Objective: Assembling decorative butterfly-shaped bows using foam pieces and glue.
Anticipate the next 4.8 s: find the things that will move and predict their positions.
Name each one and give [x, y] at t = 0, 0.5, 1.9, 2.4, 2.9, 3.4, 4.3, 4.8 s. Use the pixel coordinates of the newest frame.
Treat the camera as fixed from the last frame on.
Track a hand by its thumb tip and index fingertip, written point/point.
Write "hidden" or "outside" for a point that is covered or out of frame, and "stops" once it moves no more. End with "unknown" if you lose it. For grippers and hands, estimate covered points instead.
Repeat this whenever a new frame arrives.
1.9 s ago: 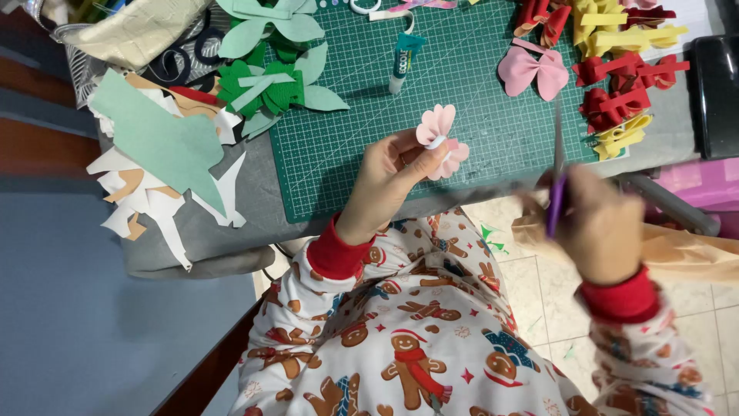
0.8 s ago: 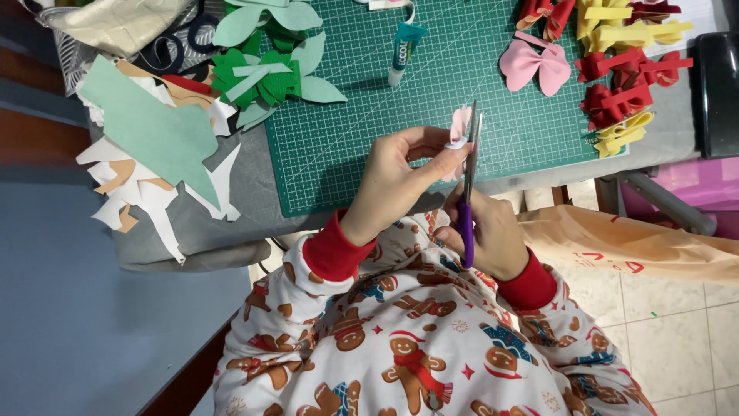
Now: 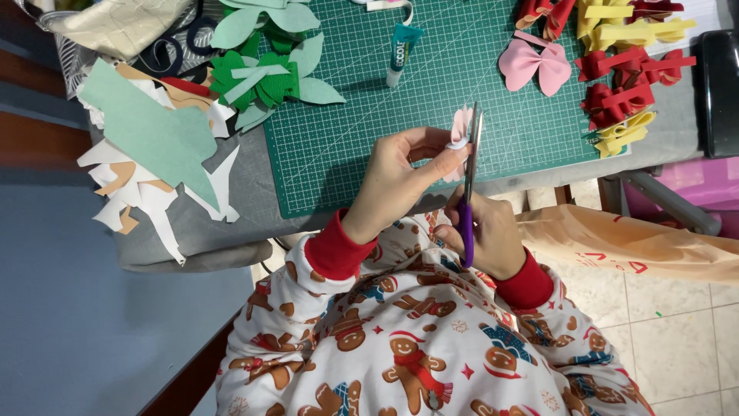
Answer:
pink foam butterfly bow with white hair tie: [461, 141] [452, 142] [399, 219] [414, 242] [418, 244] [421, 246] stops
purple-handled scissors: [470, 185] [486, 182] [492, 127] stops
teal glue tube: [402, 50] [402, 50] [457, 47] [513, 182] [497, 191] [482, 194] [488, 196] [498, 205]
left hand: [459, 153]/[468, 146] [450, 150]/[462, 139] [411, 224]/[396, 212] [428, 240]/[416, 239] [429, 242]/[419, 241] [431, 249]/[425, 245] stops
right hand: [433, 232]/[458, 219] [458, 219]/[471, 217] [440, 62]/[448, 42] [538, 183]/[526, 172] [519, 182]/[508, 183] [501, 186]/[494, 187] [503, 186]/[503, 184] [517, 198]/[509, 195]

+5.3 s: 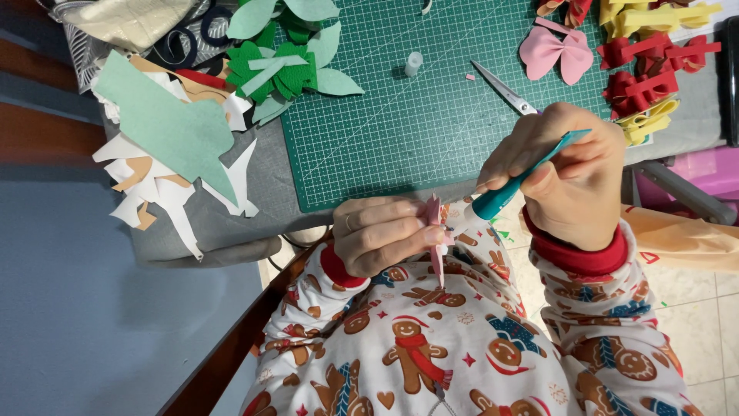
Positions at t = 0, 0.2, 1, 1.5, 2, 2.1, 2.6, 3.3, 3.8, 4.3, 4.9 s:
pink foam butterfly bow with white hair tie: [438, 235] [437, 235] [372, 156] [391, 153] [392, 160] [395, 163] [406, 170] [413, 184] [419, 187] [422, 191] [417, 181]
teal glue tube: [518, 183] [518, 180] [479, 24] [430, 33] [421, 41] stops
left hand: [450, 236]/[442, 234] [452, 237]/[442, 233] [379, 163]/[384, 152] [392, 158]/[404, 145] [394, 171]/[405, 158] [397, 173]/[408, 163] [410, 180]/[415, 170] [424, 190]/[421, 175] [427, 197]/[427, 171] [424, 200]/[427, 188] [421, 189]/[424, 184]
right hand: [541, 175]/[530, 174] [539, 169]/[531, 169] [483, 25]/[489, 12] [430, 39]/[436, 24] [494, 54]/[547, 13] [480, 117]/[490, 99] [427, 182]/[440, 168] [433, 191]/[452, 184] [435, 198]/[451, 191] [424, 217]/[444, 195] [461, 190]/[473, 180]

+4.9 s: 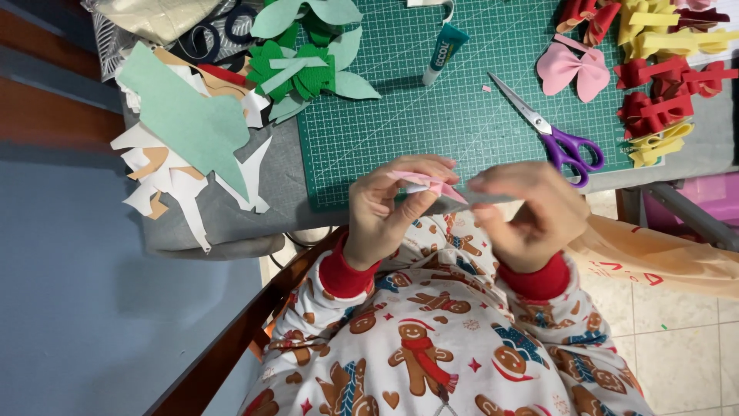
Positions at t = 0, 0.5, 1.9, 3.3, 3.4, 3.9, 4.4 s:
pink foam butterfly bow with white hair tie: [431, 185] [417, 171] [432, 203] [431, 199] [433, 200] [432, 195] [433, 192]
left hand: [434, 192]/[438, 188] [417, 180]/[422, 171] [437, 203]/[440, 190] [446, 205]/[439, 180] [447, 209]/[442, 182] [445, 204]/[439, 177] [444, 204]/[439, 177]
right hand: [474, 195]/[486, 186] [489, 86]/[497, 75] [458, 232]/[499, 236] [458, 200]/[511, 209] [460, 200]/[511, 209] [460, 198]/[509, 201] [460, 197]/[504, 195]

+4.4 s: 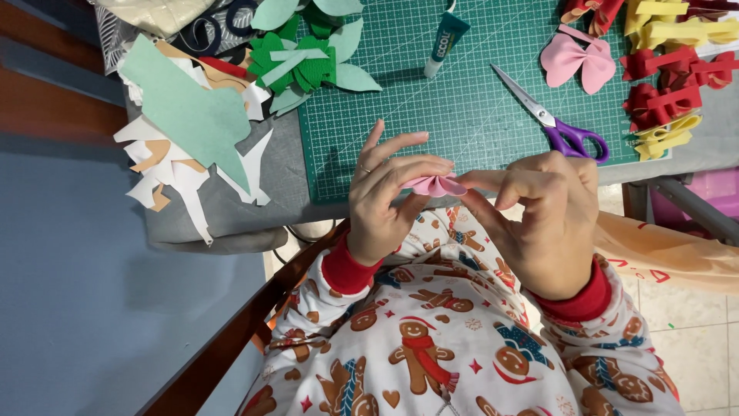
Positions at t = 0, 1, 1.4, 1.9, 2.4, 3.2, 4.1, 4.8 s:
pink foam butterfly bow with white hair tie: [435, 185] [437, 185] [439, 182] [440, 180] [430, 174] [422, 163] [427, 147] [443, 146]
left hand: [447, 197]/[441, 169] [446, 189]/[439, 168] [444, 182]/[440, 167] [445, 179]/[442, 166] [436, 177]/[441, 168] [421, 169]/[437, 163] [424, 158]/[441, 154] [442, 157]/[448, 144]
right hand: [463, 190]/[508, 187] [465, 182]/[509, 181] [461, 183]/[509, 182] [463, 180]/[511, 178] [514, 165]/[569, 161] [470, 188]/[480, 166] [438, 167]/[464, 153] [471, 144]/[491, 122]

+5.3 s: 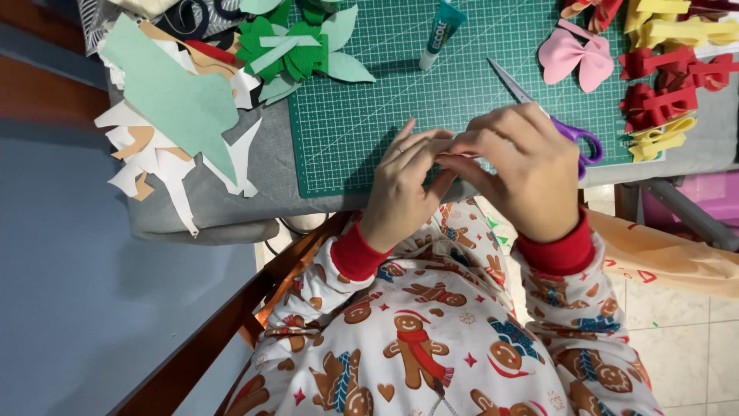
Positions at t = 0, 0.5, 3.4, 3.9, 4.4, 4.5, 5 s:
pink foam butterfly bow with white hair tie: [456, 155] [426, 154] [427, 160] [428, 160] [414, 157] [398, 157] [371, 139]
yellow foam bow with strip: hidden hidden hidden hidden outside [544, 41] [420, 111]
left hand: [451, 166]/[454, 145] [431, 160]/[432, 156] [429, 167]/[436, 160] [432, 167]/[440, 161] [413, 164]/[421, 157] [399, 162]/[407, 158] [375, 146]/[380, 139]
right hand: [442, 163]/[461, 144] outside unknown

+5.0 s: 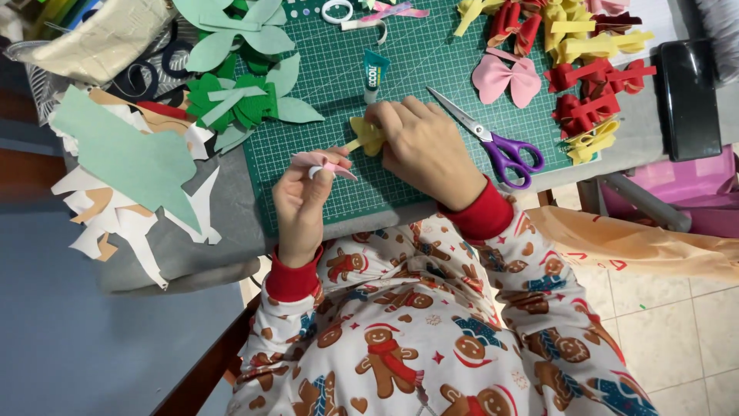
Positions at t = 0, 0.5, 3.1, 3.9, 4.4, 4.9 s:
pink foam butterfly bow with white hair tie: [324, 166] [331, 171] [343, 175] [341, 173] [340, 167] [340, 166]
yellow foam bow with strip: [367, 136] [382, 132] stops
small white hair ties: hidden hidden hidden hidden [417, 63] [403, 81]
left hand: [329, 172]/[333, 165] [335, 177]/[341, 170] [346, 178]/[352, 173] [343, 179]/[350, 173] [343, 174]/[350, 165] [343, 173]/[351, 164]
right hand: [386, 140]/[378, 116] [424, 148]/[429, 156] unknown

